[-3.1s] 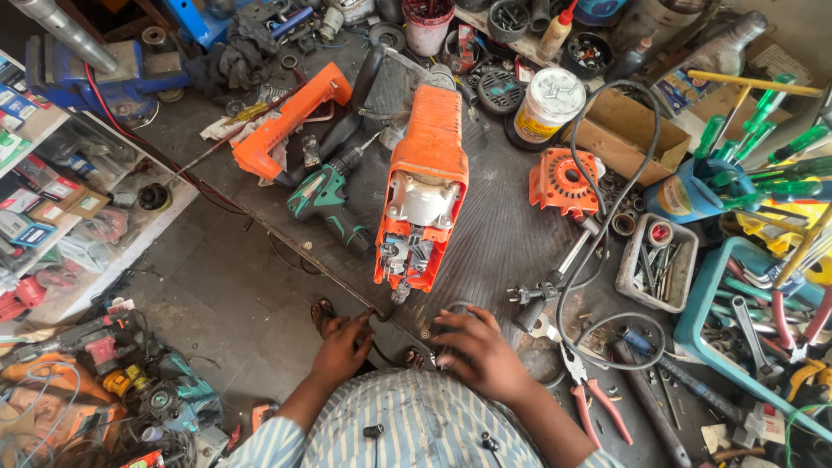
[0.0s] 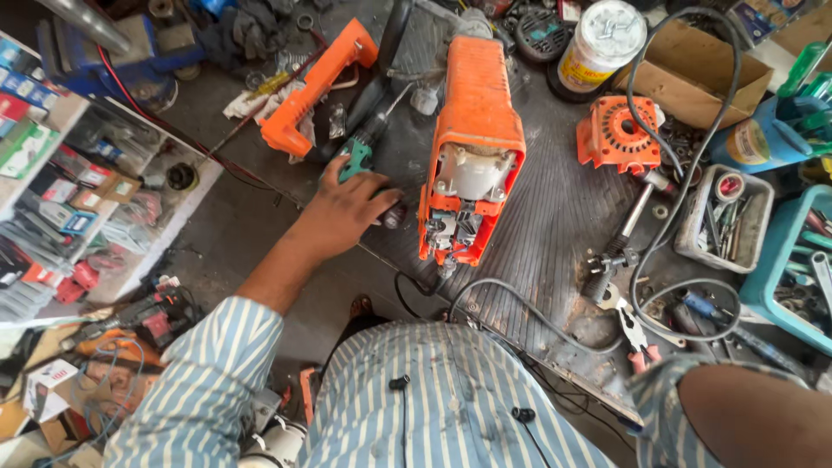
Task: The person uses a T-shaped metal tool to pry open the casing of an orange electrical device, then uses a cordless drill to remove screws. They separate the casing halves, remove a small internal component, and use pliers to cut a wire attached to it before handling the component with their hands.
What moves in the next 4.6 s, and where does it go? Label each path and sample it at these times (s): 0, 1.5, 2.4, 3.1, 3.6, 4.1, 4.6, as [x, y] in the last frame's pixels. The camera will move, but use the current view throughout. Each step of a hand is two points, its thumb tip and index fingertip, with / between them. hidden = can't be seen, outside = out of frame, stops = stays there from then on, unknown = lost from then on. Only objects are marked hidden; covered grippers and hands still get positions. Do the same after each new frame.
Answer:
green cordless drill: [356, 159] [496, 383] [459, 376] [451, 371] [453, 373] [499, 384] [536, 271]
left hand: [375, 209]/[396, 191] [469, 258]/[480, 260] [463, 246]/[480, 251] [453, 246]/[470, 255] [452, 246]/[471, 256] [454, 246]/[472, 254] [463, 281]/[455, 244]
right hand: outside [505, 398]/[515, 352] [473, 391]/[470, 322] [469, 375]/[465, 327] [471, 376]/[467, 328] [488, 408]/[507, 344] [561, 299]/[544, 238]

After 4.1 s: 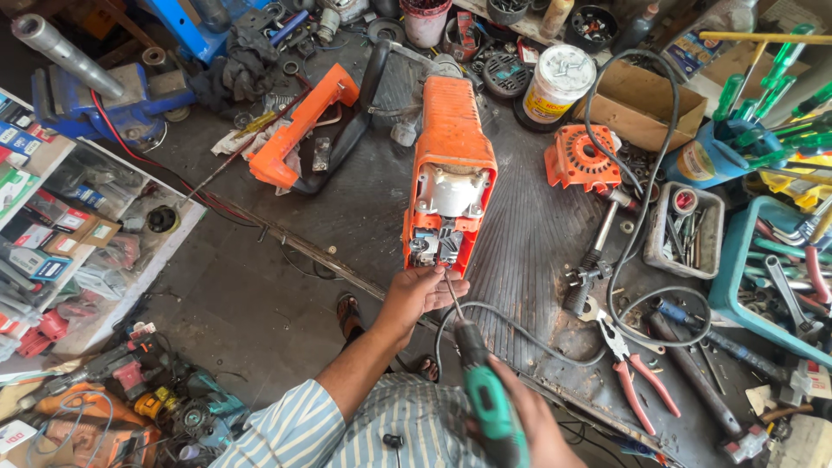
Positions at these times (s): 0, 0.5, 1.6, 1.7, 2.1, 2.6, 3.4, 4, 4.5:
green cordless drill: [491, 403] [519, 288] [531, 276] stops
small black and grey switch: [425, 246] [425, 246] [425, 246] [425, 246] [425, 246] [425, 246] [433, 259] [438, 260] [439, 264]
left hand: [439, 267]/[457, 274] [449, 300]/[440, 263] [445, 293]/[436, 288] [442, 296]/[435, 286] [431, 304]/[430, 292] [437, 299]/[431, 297] [463, 267]/[437, 248] [453, 270]/[432, 249] [452, 264]/[431, 259]
right hand: [482, 430]/[496, 361] [545, 314]/[523, 254] [438, 262]/[461, 260] [439, 259]/[460, 258] [439, 270]/[459, 264] [435, 271]/[458, 266] [444, 274]/[439, 273] [455, 272]/[460, 258] [446, 251]/[461, 246]

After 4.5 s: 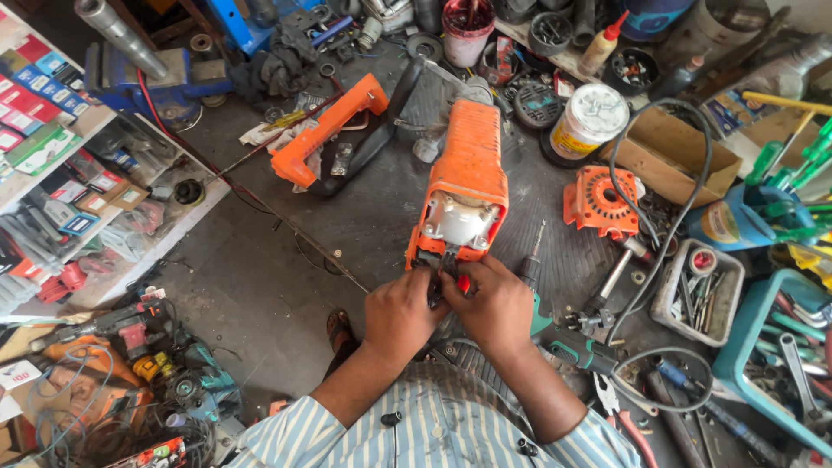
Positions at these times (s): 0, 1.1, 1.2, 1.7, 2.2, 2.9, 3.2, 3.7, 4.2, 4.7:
small black and grey switch: [437, 286] [436, 304] [441, 302] [441, 295] [439, 296] [436, 298] [445, 300] [443, 292] [439, 291] [435, 293]
left hand: [449, 287]/[430, 279] [431, 329]/[424, 299] [431, 321]/[424, 296] [423, 308]/[424, 295] [428, 312]/[428, 302] [423, 303]/[420, 293] [424, 304]/[426, 293] [429, 302]/[433, 287] [408, 303]/[424, 282] [402, 308]/[418, 283]
right hand: [445, 275]/[461, 272] [438, 324]/[443, 293] [438, 321]/[445, 294] [434, 314]/[446, 286] [436, 315]/[448, 287] [431, 315]/[442, 289] [474, 344]/[491, 319] [589, 420]/[622, 413] [775, 374]/[790, 376] [810, 347]/[801, 350]

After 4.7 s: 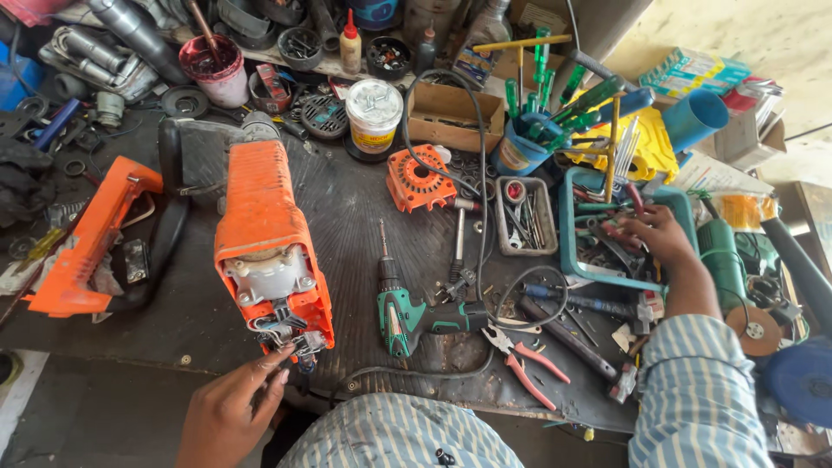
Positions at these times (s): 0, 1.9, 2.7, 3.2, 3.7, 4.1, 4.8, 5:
yellow-handled long-nose pliers: hidden hidden hidden [305, 407] [253, 410] [256, 406] [283, 402] [277, 407]
small black and grey switch: [309, 343] [312, 338] [301, 337] [301, 337] [303, 359] [310, 355] [315, 351] [323, 346]
left hand: [285, 377]/[287, 344] [300, 361]/[305, 336] [295, 384]/[285, 346] [312, 425]/[295, 402] [252, 441]/[224, 395] [254, 436]/[231, 398] [292, 408]/[270, 400] [288, 418]/[266, 393]
right hand: [616, 216]/[613, 220] [669, 215]/[683, 217] unknown

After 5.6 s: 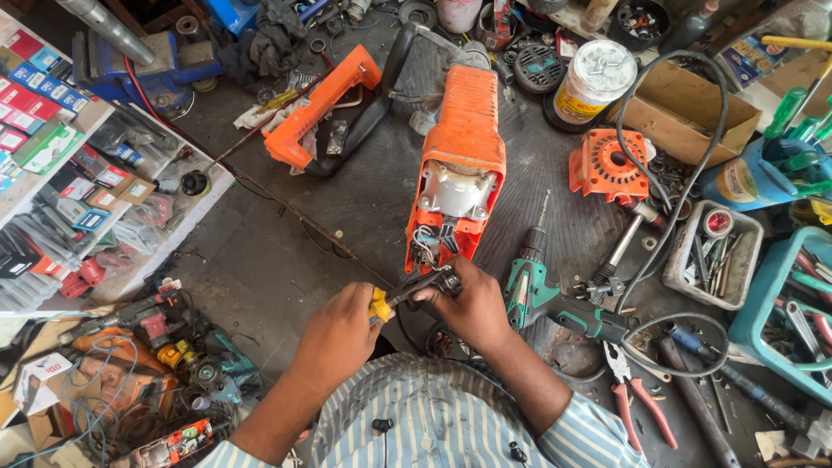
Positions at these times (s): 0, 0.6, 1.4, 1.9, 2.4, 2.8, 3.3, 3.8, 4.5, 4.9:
yellow-handled long-nose pliers: [386, 302] [341, 307] [364, 209] stops
small black and grey switch: [449, 282] [504, 291] hidden hidden hidden hidden [514, 185] stops
small black and grey switch: [337, 138] [337, 138] [353, 173] [368, 204] [459, 355] [493, 356] [449, 300] [453, 304] [497, 288] [479, 287]
left hand: [381, 323]/[371, 294] [352, 324]/[352, 303] [356, 176]/[347, 139] [377, 232]/[371, 182] [441, 379]/[427, 322] [476, 384]/[476, 361] [449, 295]/[453, 277] [459, 286]/[449, 284] [438, 303]/[438, 274] [448, 296]/[441, 281]
right hand: [415, 298]/[446, 277] [512, 273]/[516, 257] [506, 239]/[531, 216] [513, 288]/[523, 274] [475, 374]/[474, 335] [482, 374]/[504, 355] [451, 320]/[457, 284] [447, 321]/[455, 285] [489, 285]/[493, 273] [488, 282]/[477, 272]

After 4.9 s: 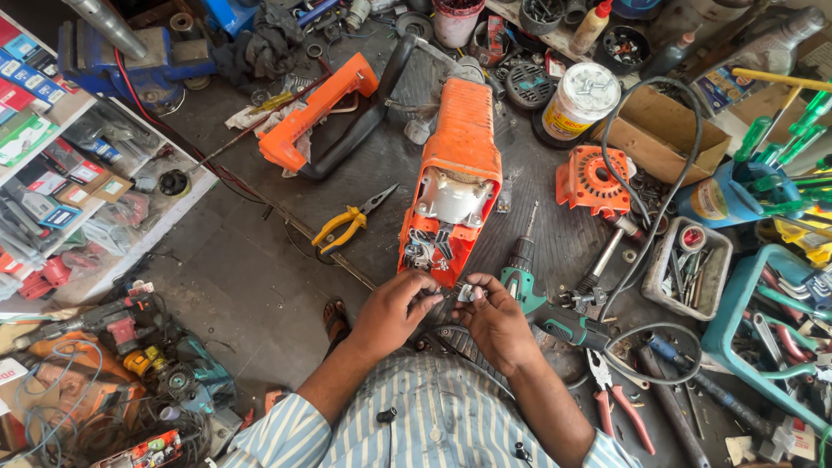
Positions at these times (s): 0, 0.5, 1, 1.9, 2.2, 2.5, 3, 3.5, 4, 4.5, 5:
small black and grey switch: [469, 294] [466, 298] [458, 289] [460, 293] [461, 291] [478, 286] [470, 286] [445, 284] [452, 282] [449, 287] [458, 281]
left hand: [439, 301]/[432, 287] [430, 299]/[426, 289] [429, 293]/[431, 281] [428, 296]/[430, 289] [430, 298]/[430, 287] [428, 309]/[425, 292] [434, 272]/[437, 256] [430, 272]/[441, 255] [426, 271]/[437, 263] [424, 270]/[436, 263] [437, 267]/[440, 256]
right hand: [478, 289]/[467, 280] [467, 299]/[471, 280] [457, 307]/[464, 281] [463, 306]/[459, 283] [468, 306]/[465, 283] [480, 297]/[483, 270] [456, 297]/[471, 272] [437, 297]/[448, 274] [445, 295]/[440, 269] [445, 302]/[439, 275] [451, 287]/[464, 266]

